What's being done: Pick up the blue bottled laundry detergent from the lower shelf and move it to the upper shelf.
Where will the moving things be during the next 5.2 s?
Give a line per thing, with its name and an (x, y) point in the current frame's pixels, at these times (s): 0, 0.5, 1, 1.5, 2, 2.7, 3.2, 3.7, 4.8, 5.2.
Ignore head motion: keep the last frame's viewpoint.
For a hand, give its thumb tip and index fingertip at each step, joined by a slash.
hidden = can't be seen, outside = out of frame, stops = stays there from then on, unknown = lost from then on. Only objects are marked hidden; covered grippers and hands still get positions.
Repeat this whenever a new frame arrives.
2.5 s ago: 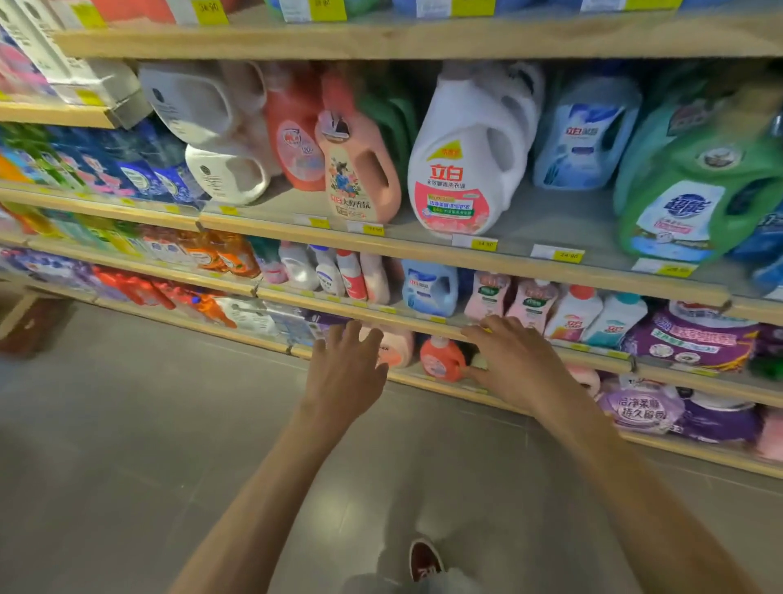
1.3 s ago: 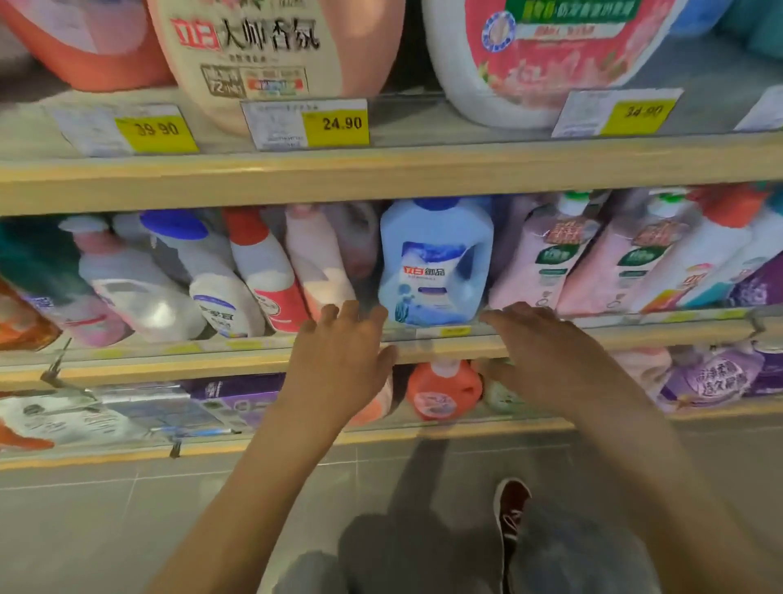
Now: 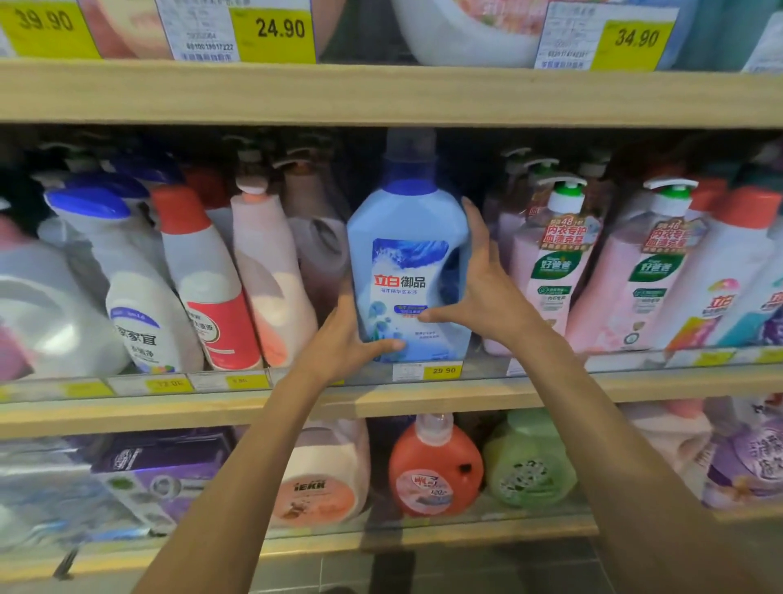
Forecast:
light blue Liby detergent bottle: (410, 263) (415, 268) (425, 277) (422, 274) (386, 375) hidden hidden hidden outside outside
left hand: (408, 346)/(370, 280) (405, 348)/(365, 300) (406, 351)/(366, 292) (387, 387)/(341, 288) (337, 498)/(301, 380) unknown
right hand: (419, 319)/(466, 202) (426, 324)/(473, 205) (433, 338)/(506, 215) (440, 360)/(537, 162) (400, 452)/(474, 231) unknown

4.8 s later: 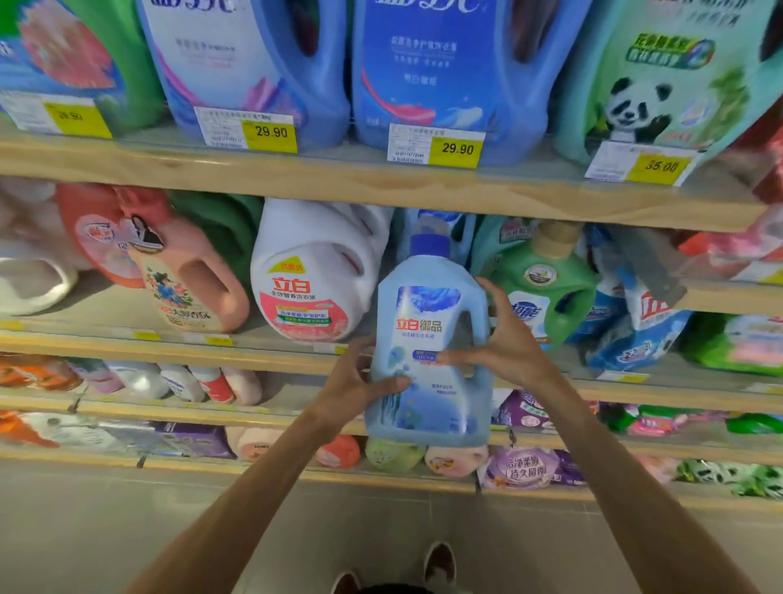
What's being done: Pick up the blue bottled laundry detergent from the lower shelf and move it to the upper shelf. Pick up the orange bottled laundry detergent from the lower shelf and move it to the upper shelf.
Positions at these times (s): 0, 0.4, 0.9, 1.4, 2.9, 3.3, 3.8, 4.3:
light blue Liby detergent bottle: (431, 343) (434, 297) (434, 281) (433, 292) stops
left hand: (410, 385)/(386, 348) (411, 332)/(393, 300) (417, 313)/(392, 272) (411, 331)/(390, 298) (305, 441)/(303, 400) (242, 550)/(244, 491) outside/(174, 567) outside/(143, 553)
right hand: (439, 357)/(471, 280) (439, 307)/(474, 236) (439, 298)/(480, 230) (436, 325)/(473, 260) (387, 468)/(404, 420) (355, 591)/(372, 525) outside/(334, 587) outside/(259, 566)

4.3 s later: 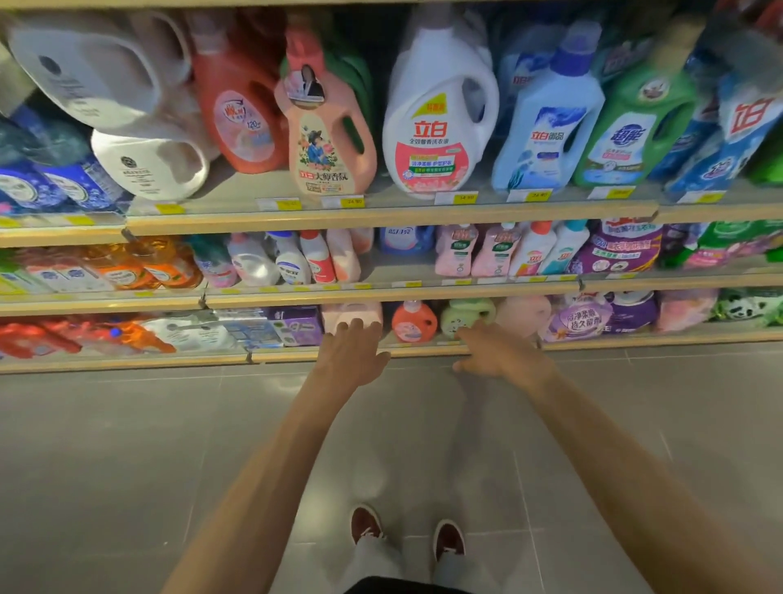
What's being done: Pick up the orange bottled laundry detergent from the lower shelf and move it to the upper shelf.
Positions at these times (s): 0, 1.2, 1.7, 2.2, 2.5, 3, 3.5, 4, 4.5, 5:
orange detergent bottle with clear cap: (414, 321) (414, 321) (410, 318) (412, 315) (410, 320) (402, 333) (377, 352) (365, 359) (341, 351) (267, 320)
left hand: (388, 352)/(375, 330) (397, 344)/(393, 321) (408, 335)/(391, 309) (407, 337)/(392, 312) (406, 341)/(392, 317) (399, 354)/(382, 327) (372, 366)/(354, 345) (358, 369)/(339, 350) (330, 365)/(308, 343) (245, 338)/(212, 305)
right hand: (452, 366)/(457, 334) (425, 339)/(428, 316) (413, 333)/(426, 304) (413, 336)/(432, 306) (412, 340)/(427, 311) (405, 354)/(417, 321) (380, 370)/(392, 330) (369, 367)/(378, 329) (346, 362)/(354, 313) (276, 330)/(286, 256)

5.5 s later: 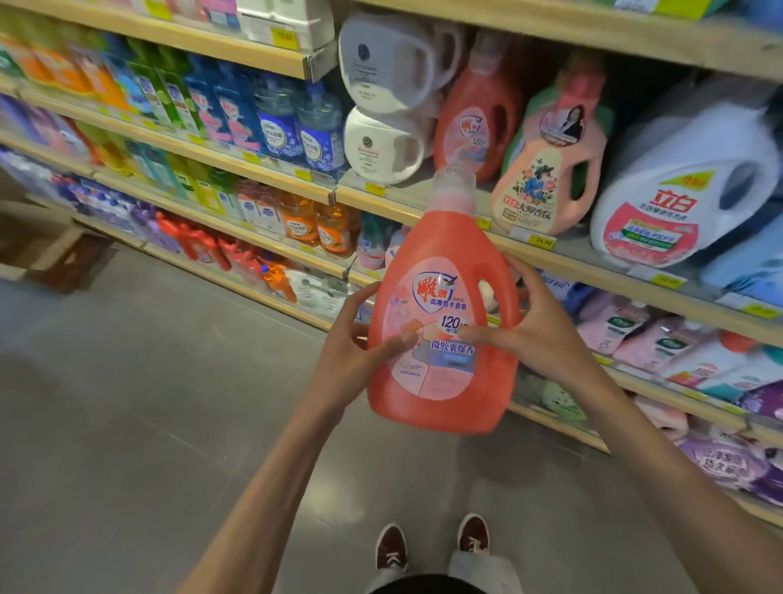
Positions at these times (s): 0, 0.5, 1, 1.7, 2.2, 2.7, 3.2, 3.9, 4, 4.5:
orange detergent bottle with clear cap: (443, 318) (430, 289) (441, 195) (460, 152) (462, 142) (464, 156) (461, 155) (459, 148) stops
left hand: (415, 334)/(385, 284) (403, 299)/(374, 260) (418, 198)/(398, 166) (436, 170)/(423, 129) (441, 158)/(427, 120) (441, 172)/(429, 133) (437, 170)/(428, 137) (430, 165)/(433, 133) (430, 162)/(433, 134) (427, 174)/(434, 155)
right hand: (457, 335)/(488, 251) (440, 299)/(474, 220) (449, 203)/(481, 137) (455, 152)/(504, 100) (457, 155)/(508, 121) (458, 169)/(509, 141) (457, 176)/(502, 143) (470, 170)/(494, 132) (473, 172)/(492, 138) (486, 211)/(510, 188)

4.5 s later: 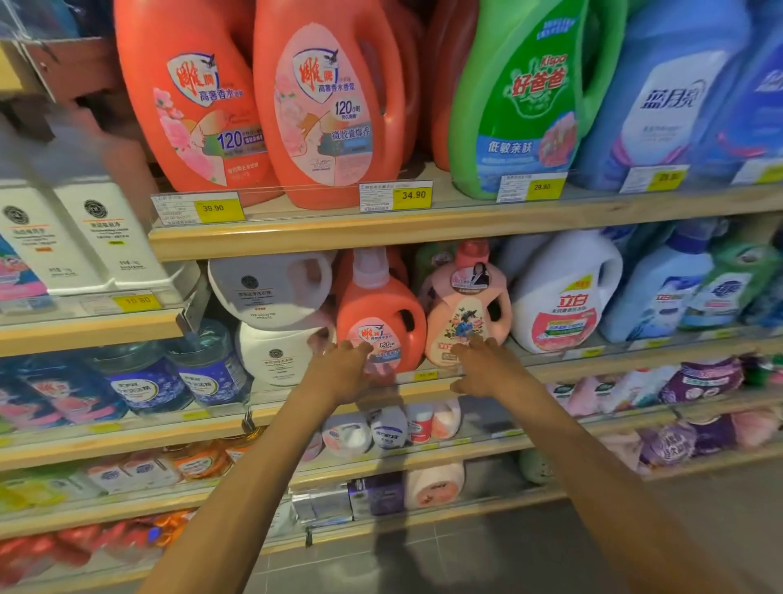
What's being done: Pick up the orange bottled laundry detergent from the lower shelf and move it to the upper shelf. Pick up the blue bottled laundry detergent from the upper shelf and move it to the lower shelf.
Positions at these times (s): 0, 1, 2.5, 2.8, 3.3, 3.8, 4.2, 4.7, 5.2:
blue Blue Moon detergent bottle with white cap: (663, 98) (663, 98) (663, 98) (663, 98) (665, 92) (662, 91) (668, 90) (726, 45) outside
left hand: (377, 376)/(367, 347) (545, 474)/(524, 419) (660, 173)/(637, 144) (634, 155)/(603, 111) (652, 146)/(602, 83) (662, 149)/(607, 66) (659, 148)/(605, 66) (682, 133)/(638, 42) outside/(745, 70)
right hand: (452, 384)/(455, 347) (651, 523)/(632, 463) (765, 191)/(757, 152) (757, 123)/(771, 40) (706, 84)/outside (681, 107)/outside (695, 102)/outside (766, 84)/outside outside

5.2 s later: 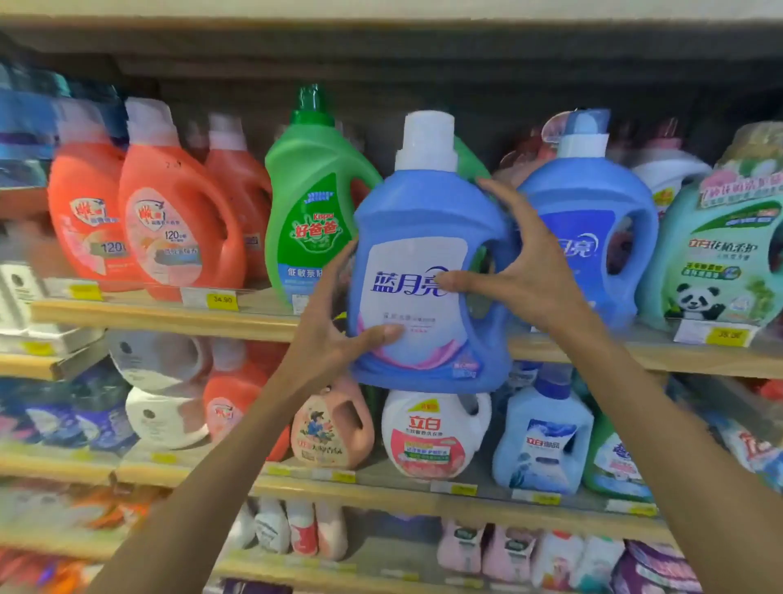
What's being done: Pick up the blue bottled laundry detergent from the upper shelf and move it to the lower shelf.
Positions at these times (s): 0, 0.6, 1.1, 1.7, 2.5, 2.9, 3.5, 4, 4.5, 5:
blue Blue Moon detergent bottle with white cap: (428, 269) (364, 512) outside outside outside outside outside outside (394, 547) (397, 529)
left hand: (401, 327)/(360, 241) (320, 570)/(297, 470) outside outside outside outside outside outside/(366, 576) (377, 568)/(367, 528) (382, 550)/(365, 508)
right hand: (437, 282)/(473, 185) (369, 509)/(402, 418) outside/(387, 568) outside outside outside outside outside/(414, 547) (397, 553)/(415, 501) (403, 547)/(418, 502)

